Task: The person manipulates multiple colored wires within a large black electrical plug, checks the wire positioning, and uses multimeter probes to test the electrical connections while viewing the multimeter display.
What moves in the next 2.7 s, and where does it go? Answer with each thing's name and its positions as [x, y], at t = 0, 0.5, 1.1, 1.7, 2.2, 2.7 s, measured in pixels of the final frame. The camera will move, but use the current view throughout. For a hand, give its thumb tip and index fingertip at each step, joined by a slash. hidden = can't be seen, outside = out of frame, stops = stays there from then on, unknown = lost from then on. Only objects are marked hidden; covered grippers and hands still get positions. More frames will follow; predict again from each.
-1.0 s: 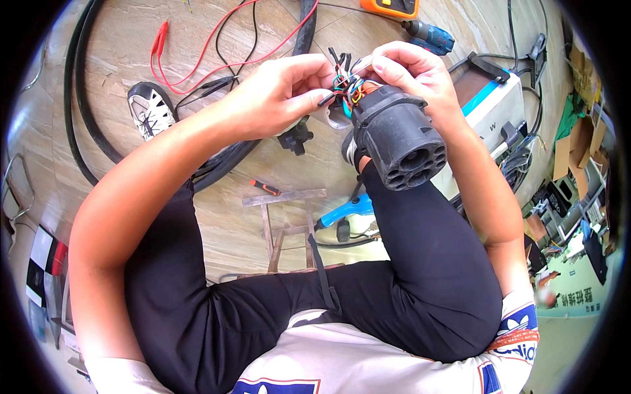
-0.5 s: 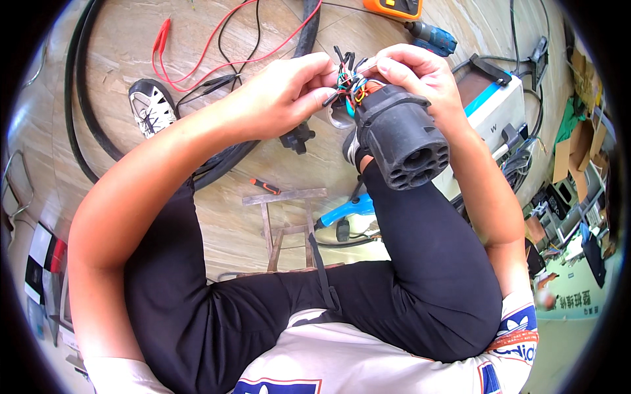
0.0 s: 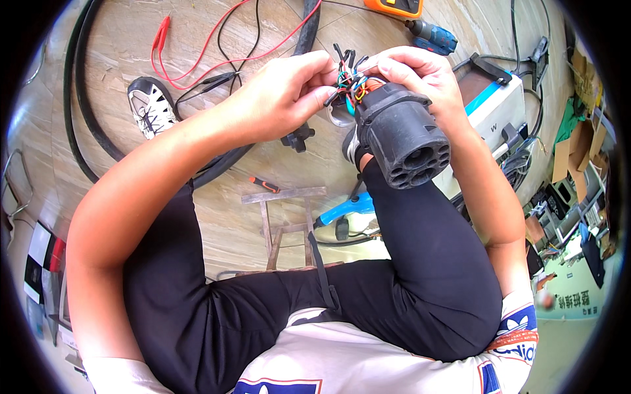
right hand: [381, 61]/[368, 67] [381, 65]/[369, 70] [384, 67]/[368, 70] [383, 68]/[370, 72] [383, 69]/[369, 72] [400, 49]/[393, 60]

